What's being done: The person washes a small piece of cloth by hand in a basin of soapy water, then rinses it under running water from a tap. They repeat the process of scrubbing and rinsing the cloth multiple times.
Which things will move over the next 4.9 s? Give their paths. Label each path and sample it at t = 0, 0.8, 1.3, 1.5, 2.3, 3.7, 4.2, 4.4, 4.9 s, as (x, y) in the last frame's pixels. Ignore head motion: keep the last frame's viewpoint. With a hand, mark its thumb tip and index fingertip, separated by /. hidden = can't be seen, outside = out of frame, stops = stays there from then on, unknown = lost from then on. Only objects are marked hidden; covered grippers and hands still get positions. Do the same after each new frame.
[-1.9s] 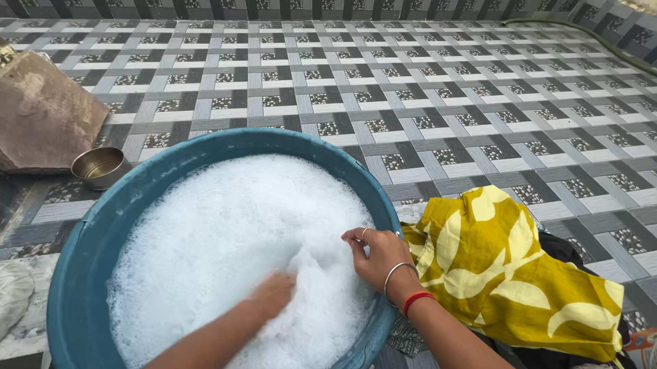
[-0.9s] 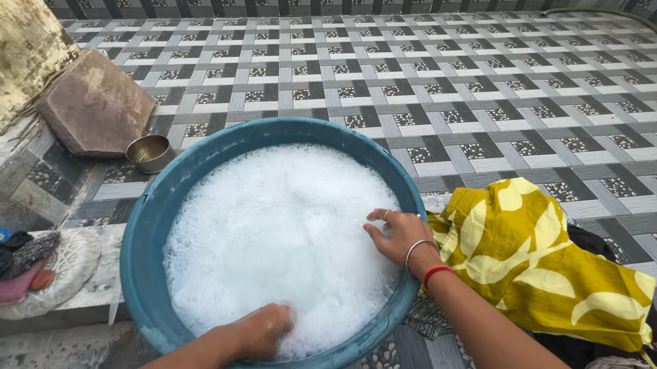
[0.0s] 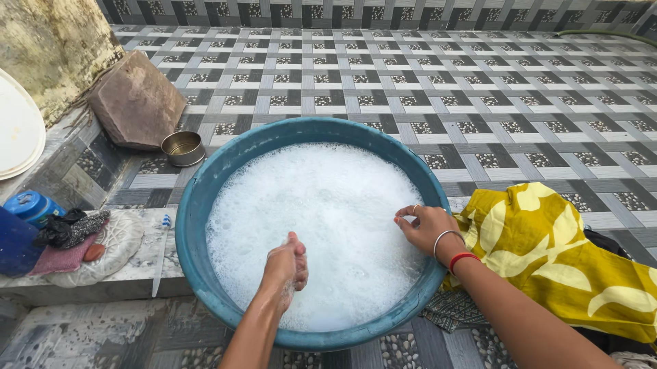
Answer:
left hand: (298, 239)/(309, 244) (302, 227)/(311, 233) (307, 235)/(310, 247) (292, 242)/(277, 243) (305, 300)/(315, 299) (371, 284)/(378, 281) (377, 269)/(370, 285) (386, 298)/(382, 304) (255, 309)/(257, 304)
right hand: (397, 220)/(397, 218) (395, 221)/(396, 221) (393, 221)/(395, 221) (393, 223)/(395, 224) (391, 240)/(390, 235) (402, 232)/(400, 234) stops

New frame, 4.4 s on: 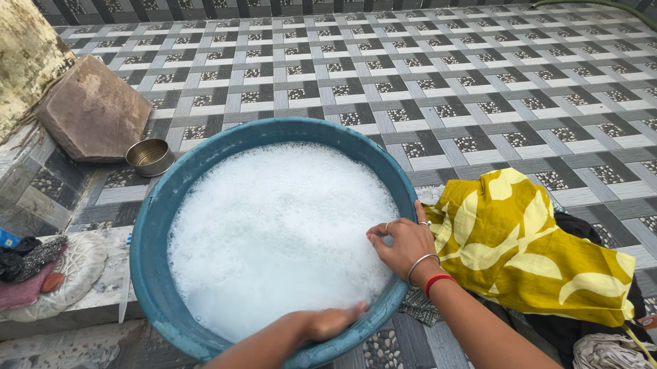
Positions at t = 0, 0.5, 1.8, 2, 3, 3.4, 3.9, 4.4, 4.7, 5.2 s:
left hand: (360, 307)/(358, 311) (224, 327)/(229, 319) (326, 291)/(335, 282) (320, 276)/(324, 265) (328, 331)/(319, 333) (340, 300)/(333, 302) (365, 275)/(364, 279) (316, 246)/(325, 242) (313, 220)/(317, 215) (301, 205)/(307, 216)
right hand: (372, 235)/(370, 236) (369, 236)/(369, 237) (371, 236)/(369, 236) (371, 237)/(369, 236) (370, 236)/(365, 228) (374, 239)/(365, 226) (374, 236)/(364, 217) (370, 238)/(363, 223) stops

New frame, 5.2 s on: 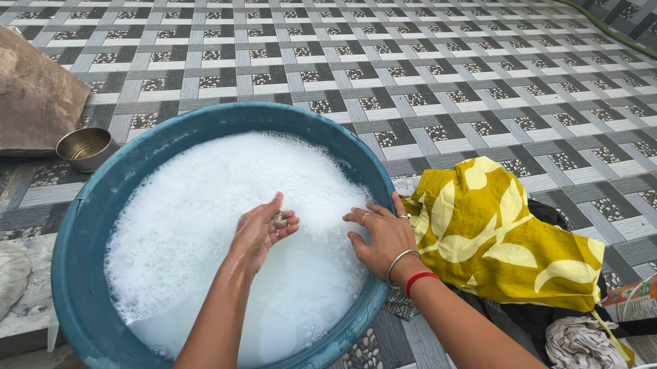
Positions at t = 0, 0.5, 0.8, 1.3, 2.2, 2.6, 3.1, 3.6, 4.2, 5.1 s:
left hand: (276, 201)/(284, 213) (262, 202)/(289, 215) (273, 227)/(269, 232) (302, 282)/(295, 284) (240, 245)/(233, 248) (212, 279)/(205, 283) (216, 303)/(210, 306) (262, 290)/(257, 291) (234, 287)/(230, 287) (240, 281)/(229, 272)
right hand: (353, 236)/(346, 223) (350, 235)/(346, 222) (350, 234)/(347, 225) (350, 231)/(344, 217) (359, 225)/(347, 209) (358, 225)/(349, 212) (356, 222)/(348, 211) (357, 223)/(350, 213) (356, 228)/(350, 219) (359, 245)/(389, 209)

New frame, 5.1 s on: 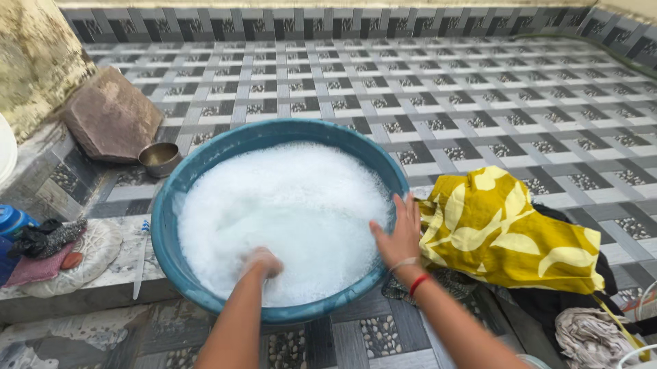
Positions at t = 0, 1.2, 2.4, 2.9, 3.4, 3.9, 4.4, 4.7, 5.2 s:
left hand: (271, 266)/(262, 260) (296, 277)/(286, 272) (329, 273)/(330, 274) (340, 270)/(345, 266) (315, 238)/(318, 237) (304, 239)/(304, 243) (309, 243)/(309, 244) (289, 226)/(300, 243) (295, 245)/(283, 247)
right hand: (372, 225)/(397, 196) (374, 251)/(419, 224) (382, 233)/(410, 200) (380, 225)/(410, 201) (361, 241)/(378, 212) (369, 246)/(366, 218) (370, 247)/(362, 221) stops

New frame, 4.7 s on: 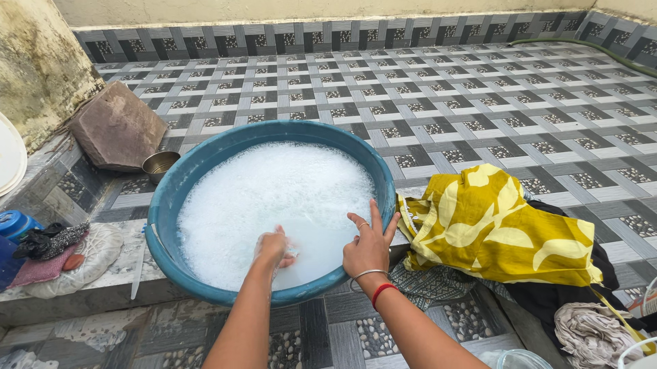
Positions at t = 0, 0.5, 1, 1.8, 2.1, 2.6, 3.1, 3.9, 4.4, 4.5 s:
left hand: (281, 226)/(292, 243) (287, 245)/(276, 247) (291, 257)/(292, 246) (289, 261)/(288, 254) (289, 254)/(289, 252) (288, 241)/(284, 252) (231, 326)/(250, 311) outside outside outside
right hand: (359, 243)/(349, 219) (357, 241)/(349, 219) (357, 241)/(347, 220) (346, 243)/(357, 212) (356, 259)/(376, 222) (368, 311)/(381, 245) (311, 363)/(323, 293) outside outside outside

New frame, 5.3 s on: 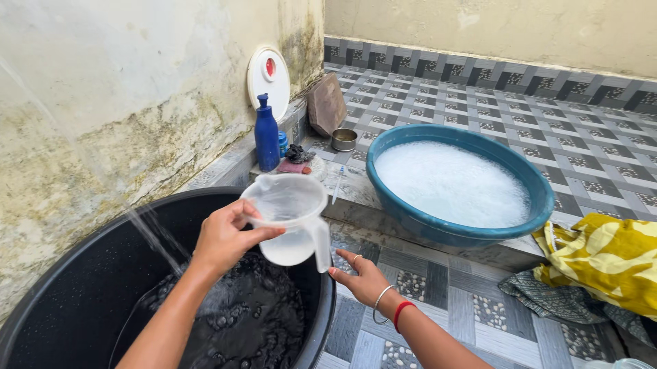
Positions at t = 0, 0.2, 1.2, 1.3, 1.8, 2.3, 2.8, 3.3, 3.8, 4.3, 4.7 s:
clear plastic measuring jug: (287, 217) (328, 216) (442, 366) (428, 359) (373, 331) (385, 216) (224, 311) (252, 300) (297, 212) (436, 317) outside
left hand: (277, 233)/(255, 226) (316, 231)/(297, 220) outside/(429, 348) outside/(416, 340) (401, 353)/(403, 330) (384, 245)/(363, 220) (241, 321)/(232, 290) (257, 300)/(240, 297) (276, 229)/(262, 216) (435, 327)/(414, 304) outside/(453, 344)
right hand: (331, 271)/(338, 250) (350, 272)/(354, 256) outside outside outside (401, 349)/(409, 326) (331, 309)/(334, 286) (347, 317)/(352, 297) (370, 310)/(374, 297) (453, 345)/(461, 328) outside/(486, 363)

